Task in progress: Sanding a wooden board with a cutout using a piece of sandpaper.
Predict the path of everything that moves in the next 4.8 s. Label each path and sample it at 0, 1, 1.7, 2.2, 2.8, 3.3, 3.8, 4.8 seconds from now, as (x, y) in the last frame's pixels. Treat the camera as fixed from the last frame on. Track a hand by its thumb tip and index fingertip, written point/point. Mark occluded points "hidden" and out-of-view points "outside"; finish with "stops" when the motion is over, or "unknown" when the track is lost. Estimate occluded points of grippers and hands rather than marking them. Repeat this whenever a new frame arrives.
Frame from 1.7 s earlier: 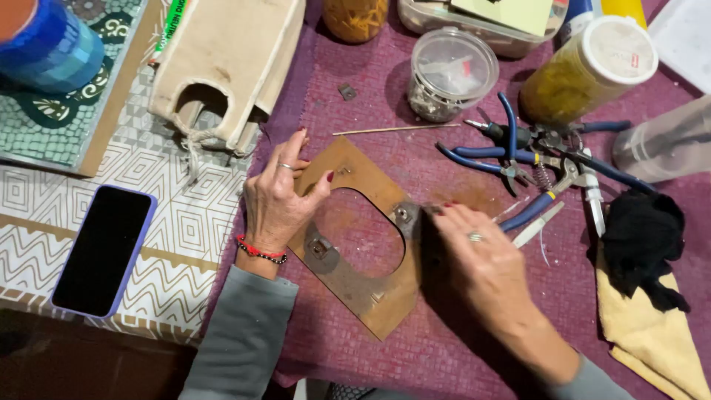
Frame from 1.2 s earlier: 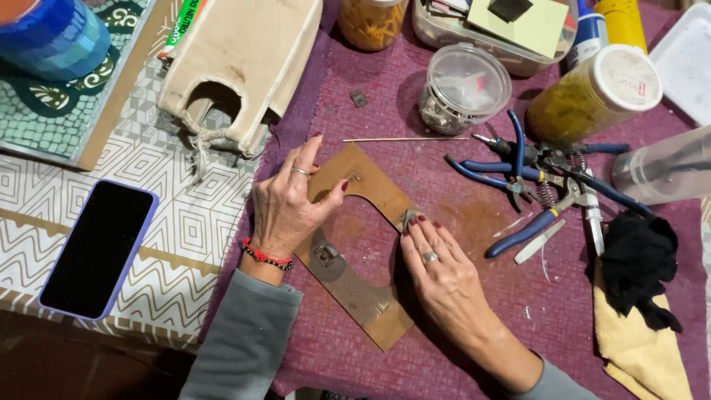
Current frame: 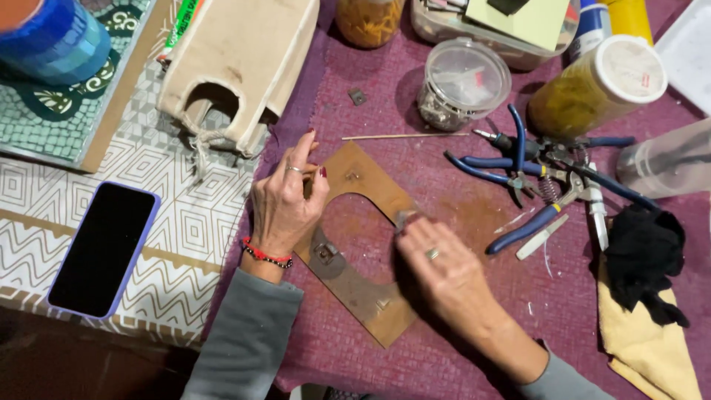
small folded piece of sandpaper: (405, 220) (338, 295) (326, 279) (343, 292) (331, 287) (352, 278) (343, 274) (338, 276)
left hand: (317, 173)/(310, 131) (300, 168)/(294, 126) (300, 165)/(297, 126) (308, 170)/(296, 128) (312, 171)/(297, 129) stops
right hand: (410, 262)/(400, 233) (352, 348)/(337, 308) (339, 330)/(325, 294) (353, 342)/(339, 306) (337, 333)/(325, 299) (360, 327)/(347, 290) (350, 322)/(338, 288) (341, 327)/(331, 292)

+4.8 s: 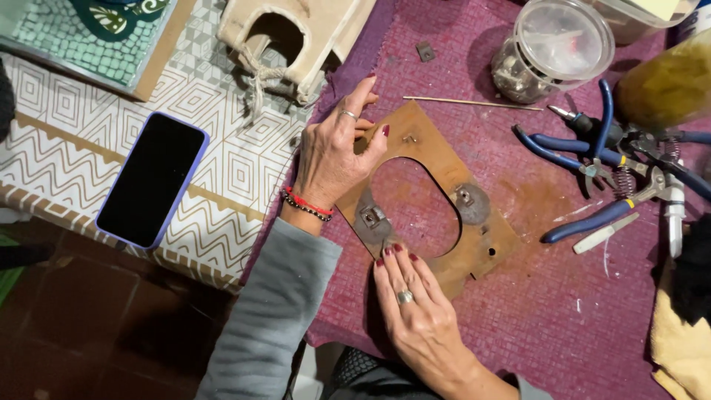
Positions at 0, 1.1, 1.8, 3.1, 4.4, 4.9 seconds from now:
small folded piece of sandpaper: (389, 247) (384, 261) (393, 262) (417, 268) (402, 283) (383, 270)
left hand: (379, 132)/(370, 77) (379, 131)/(368, 77) (378, 129)/(369, 76) (379, 135)/(369, 81) (361, 254)/(329, 198) (342, 249)/(307, 198)
right hand: (385, 299)/(380, 262) (390, 310)/(378, 271) (401, 315)/(388, 276) (421, 320)/(413, 282) (409, 337)/(397, 294) (391, 325)/(379, 282)

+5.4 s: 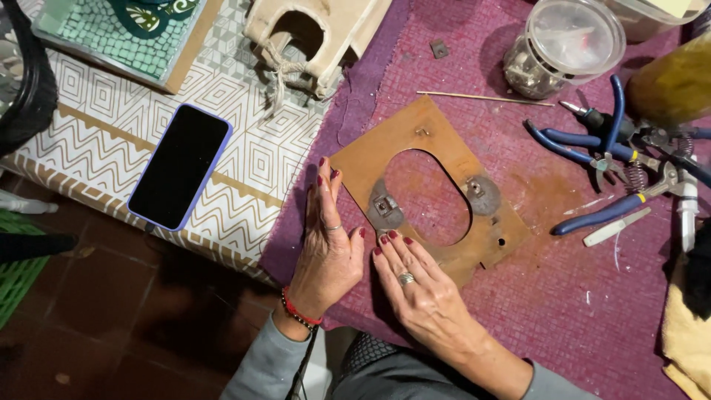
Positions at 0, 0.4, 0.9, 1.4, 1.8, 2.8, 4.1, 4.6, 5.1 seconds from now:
small folded piece of sandpaper: (383, 238) (412, 275) (425, 292) (406, 269) (427, 280) (414, 247) (427, 253) (419, 250) (442, 269)
left hand: (356, 231)/(325, 178) (389, 238)/(333, 176) (390, 245)/(331, 179) (393, 245)/(333, 182) (392, 255)/(371, 212) (393, 347)/(409, 296) (400, 356)/(404, 291) (406, 344)/(395, 262) (405, 344)/(408, 268)
right hand: (386, 284)/(379, 250) (414, 324)/(408, 286) (428, 340)/(419, 303) (407, 319)/(401, 282) (440, 327)/(430, 298) (433, 298)/(415, 262) (442, 306)/(431, 268) (428, 300)/(420, 263) (451, 318)/(442, 284)

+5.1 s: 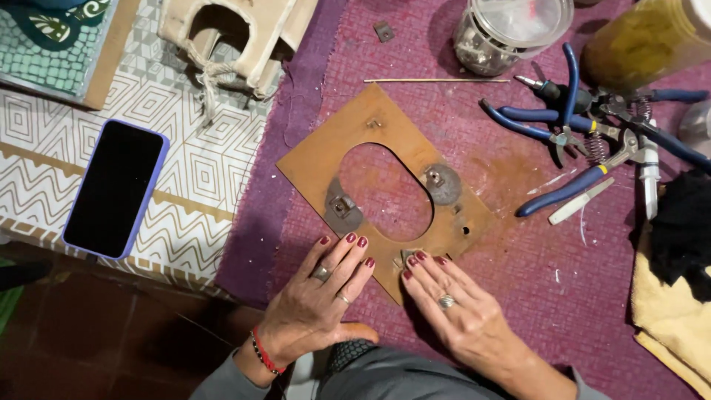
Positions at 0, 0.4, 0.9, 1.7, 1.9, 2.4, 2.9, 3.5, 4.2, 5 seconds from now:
small folded piece of sandpaper: (408, 258) (410, 255) (398, 246) (391, 271) (386, 262) (386, 262) (398, 264) (403, 283) (408, 286) (437, 233)
right hand: (420, 307)/(408, 273) (428, 304)/(413, 268) (411, 291)/(398, 261) (396, 328)/(386, 287) (393, 317)/(384, 276) (398, 317)/(387, 275) (412, 318)/(398, 277) (410, 331)/(400, 298) (420, 334)/(411, 304) (445, 286)/(438, 249)

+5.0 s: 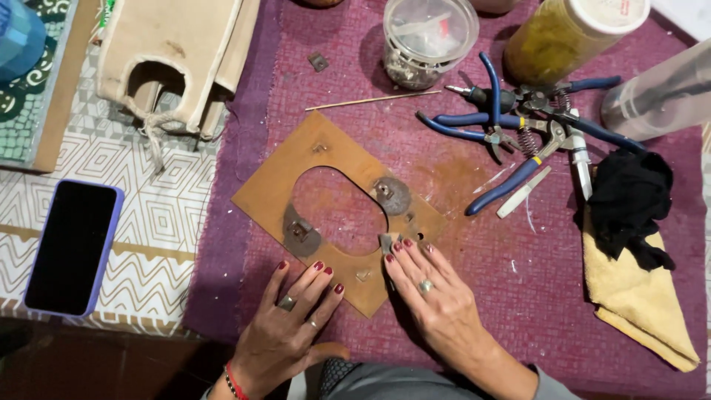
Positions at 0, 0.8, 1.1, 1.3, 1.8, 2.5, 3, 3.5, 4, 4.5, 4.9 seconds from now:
small folded piece of sandpaper: (388, 243) (378, 261) (374, 258) (370, 245) (383, 246) (385, 257) (381, 253) (371, 278) (377, 281) (363, 297) (357, 302)
right hand: (401, 293)/(390, 259) (404, 303)/(382, 275) (406, 296)/(380, 271) (397, 297)/(372, 260) (411, 295)/(389, 259) (411, 300)/(392, 269) (397, 295)/(379, 268) (390, 331)/(376, 294) (398, 333)/(380, 297) (385, 340)/(366, 313) (379, 348)/(360, 318)

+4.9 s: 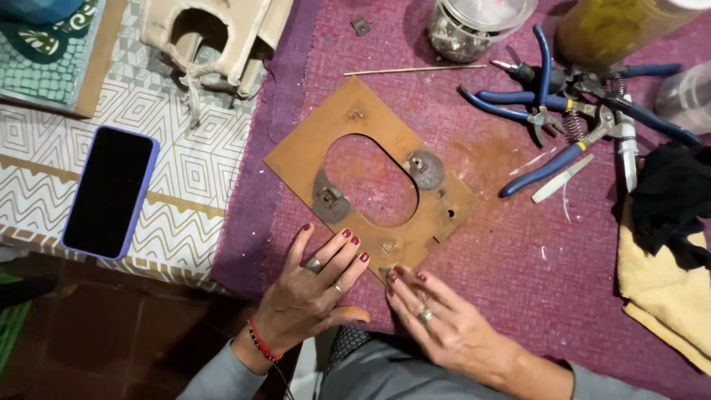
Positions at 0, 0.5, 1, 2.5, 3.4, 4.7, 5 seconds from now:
brown wooden board with oval cutout: (371, 182) (371, 182) (371, 182) (371, 182) (371, 182) (329, 67) (382, 85)
small folded piece of sandpaper: (388, 274) (400, 269) (413, 249) (462, 232) (470, 216) (513, 179) (523, 184)
left hand: (370, 317)/(366, 256) (370, 320)/(367, 258) (372, 321)/(368, 258) (419, 289)/(423, 248) (419, 286)/(422, 246) (355, 63)/(326, 74) (419, 80)/(377, 99)
right hand: (407, 322)/(391, 290) (427, 315)/(405, 286) (430, 299)/(416, 260) (460, 269)/(459, 243) (469, 256)/(468, 231) (535, 197)/(525, 172) (546, 201)/(536, 177)

